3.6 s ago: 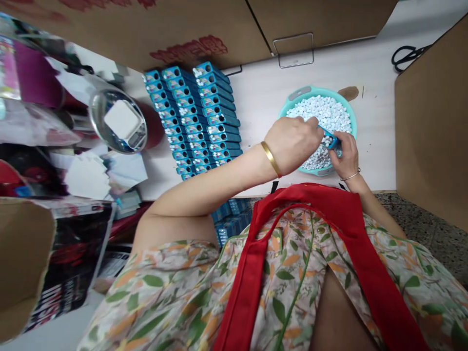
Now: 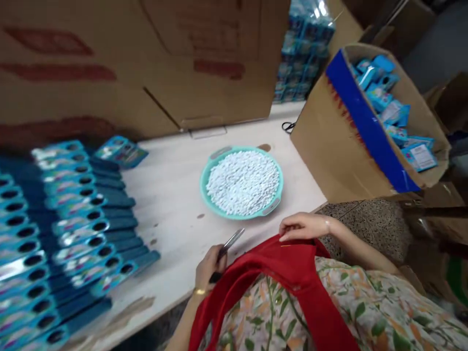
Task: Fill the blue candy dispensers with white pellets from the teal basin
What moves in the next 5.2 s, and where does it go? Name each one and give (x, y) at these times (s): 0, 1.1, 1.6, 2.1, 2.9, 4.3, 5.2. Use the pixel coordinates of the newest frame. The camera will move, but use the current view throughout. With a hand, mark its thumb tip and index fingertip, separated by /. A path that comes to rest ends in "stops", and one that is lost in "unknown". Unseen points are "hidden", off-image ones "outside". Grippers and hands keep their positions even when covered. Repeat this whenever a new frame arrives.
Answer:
metal scoop: hidden (241, 194) (224, 204) (237, 199) (244, 194) (239, 190) (237, 191)
blue candy dispenser: hidden (422, 91) (296, 165) (297, 174) (287, 189) (272, 187) (260, 187)
blue candy dispenser: hidden (401, 105) (295, 176) (290, 156) stops
right hand: (277, 246)/(284, 240) (398, 105)/(423, 81) (290, 173)/(293, 157) (291, 180)/(292, 168) (280, 204)/(282, 178) (264, 201)/(269, 175) (252, 198)/(255, 176)

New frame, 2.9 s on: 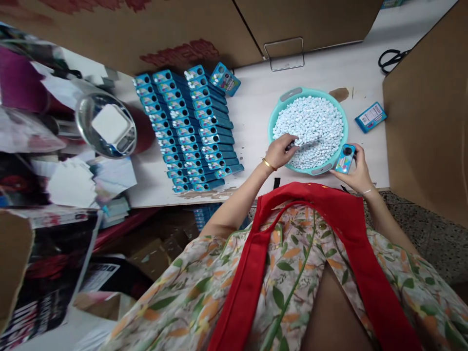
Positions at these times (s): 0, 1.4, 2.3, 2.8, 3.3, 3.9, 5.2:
metal scoop: (303, 145) (300, 139) (299, 139) (298, 139) (302, 140) (315, 133) hidden
blue candy dispenser: (345, 159) (329, 149) (318, 144) (333, 143) (329, 143) (318, 145) (319, 144)
left hand: (297, 147)/(297, 140) (300, 143)/(302, 138) (302, 138)/(304, 142) (295, 144)/(297, 141) (292, 144)/(295, 139) (295, 135)/(298, 140) (304, 137)/(305, 143)
right hand: (331, 171)/(345, 144) (317, 160)/(333, 135) (307, 153)/(318, 131) (318, 154)/(339, 129) (317, 154)/(335, 129) (307, 154)/(321, 128) (307, 156)/(321, 129)

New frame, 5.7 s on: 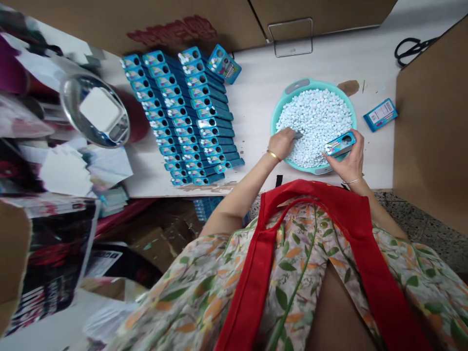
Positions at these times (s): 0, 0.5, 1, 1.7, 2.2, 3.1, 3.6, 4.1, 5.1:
metal scoop: (297, 136) (307, 134) (305, 112) (302, 76) (235, 66) (294, 153) (307, 139) (317, 135) (306, 137)
blue candy dispenser: (341, 144) (336, 145) (327, 145) (294, 82) (215, 48) stops
blue candy dispenser: (381, 115) (381, 115) (381, 115) (383, 117) (380, 111) (355, 148) (346, 138) (334, 136) (348, 130)
left hand: (292, 141)/(295, 138) (299, 140)/(299, 134) (308, 138)/(310, 146) (288, 98)/(288, 84) (228, 79)/(226, 69) (291, 158)/(292, 157) (300, 143)/(302, 135) (303, 138)/(308, 133) (307, 140)/(310, 135)
right hand: (323, 155)/(348, 128) (320, 153)/(343, 128) (308, 152)/(326, 125) (371, 117)/(393, 108) (363, 110)/(387, 104) (353, 143)/(350, 138) (345, 142)/(349, 131) (334, 146)/(334, 130) (343, 140)/(351, 123)

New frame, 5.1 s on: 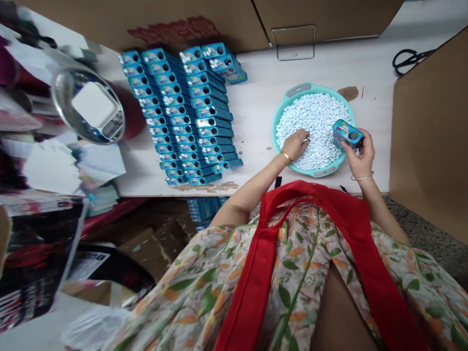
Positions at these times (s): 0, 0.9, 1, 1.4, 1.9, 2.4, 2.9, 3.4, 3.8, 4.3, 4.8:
metal scoop: (306, 139) (321, 138) (305, 129) (305, 143) (306, 141) (322, 141) (293, 143) (310, 139) (317, 141) (286, 143) (302, 146)
blue candy dispenser: (347, 135) (327, 138) (333, 137) (334, 139) (342, 140) (327, 142) (332, 138) (349, 139) (324, 140) (341, 139) (338, 137)
left hand: (306, 142)/(309, 137) (304, 136)/(305, 142) (287, 137)/(289, 137) (302, 148)/(306, 143) (295, 144)/(300, 137) (308, 140)/(309, 143) (287, 147)/(290, 145) (301, 145)/(302, 139) (304, 141)/(306, 143) (279, 146)/(282, 144) (297, 149)/(299, 144)
right hand: (342, 143)/(351, 128) (329, 150)/(329, 134) (332, 148)/(337, 131) (334, 137)/(336, 129) (337, 150)/(342, 135) (326, 150)/(326, 134) (330, 149)/(335, 132) (343, 149)/(352, 133) (329, 152)/(326, 135) (341, 141)/(345, 125) (337, 142)/(341, 127)

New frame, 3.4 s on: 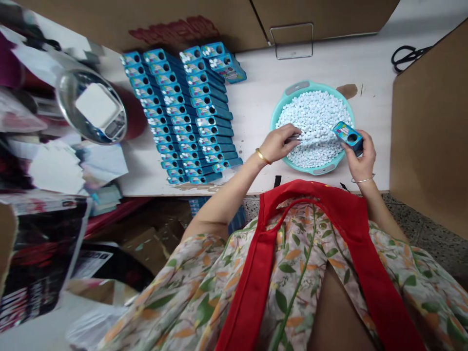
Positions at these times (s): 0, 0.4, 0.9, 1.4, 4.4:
metal scoop: (309, 137) (315, 139) (285, 141) (301, 144) (279, 156)
blue candy dispenser: (348, 137) (323, 138) (340, 137) (336, 134) (231, 84)
left hand: (299, 143)/(301, 137) (302, 138)/(304, 141) (279, 145)/(281, 143) (296, 147)/(298, 142) (273, 160)/(274, 158)
right hand: (341, 147)/(351, 130) (327, 150)/(325, 133) (340, 138)/(344, 123) (336, 139)/(340, 124) unknown

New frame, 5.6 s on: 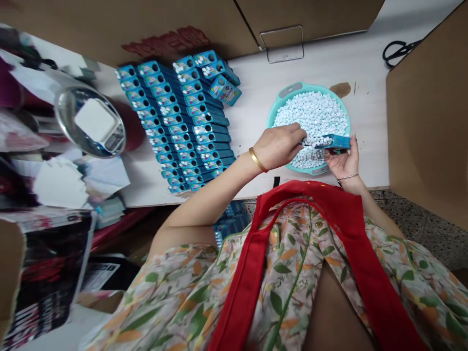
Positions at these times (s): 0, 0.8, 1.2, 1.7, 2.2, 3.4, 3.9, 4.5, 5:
metal scoop: (311, 142) (296, 140) (305, 142) (319, 142) (286, 142) hidden (313, 141) (303, 137) (306, 141)
blue candy dispenser: (334, 143) (349, 142) (348, 144) (332, 145) (341, 142) (334, 144) (328, 143) (341, 143) (333, 141)
left hand: (301, 146)/(302, 141) (292, 145)/(294, 142) (297, 147)/(300, 141) (306, 144)/(308, 146) (279, 145)/(282, 143) (315, 147)/(315, 148) (300, 142)/(304, 147) (302, 142)/(305, 138) (296, 146)/(299, 140)
right hand: (354, 131)/(337, 134) (371, 133)/(353, 140) (370, 135)/(352, 142) (352, 134)/(335, 137) (363, 133)/(345, 138) (352, 131)/(334, 137) (349, 131)/(330, 136) (364, 133)/(343, 140) (354, 131)/(332, 137)

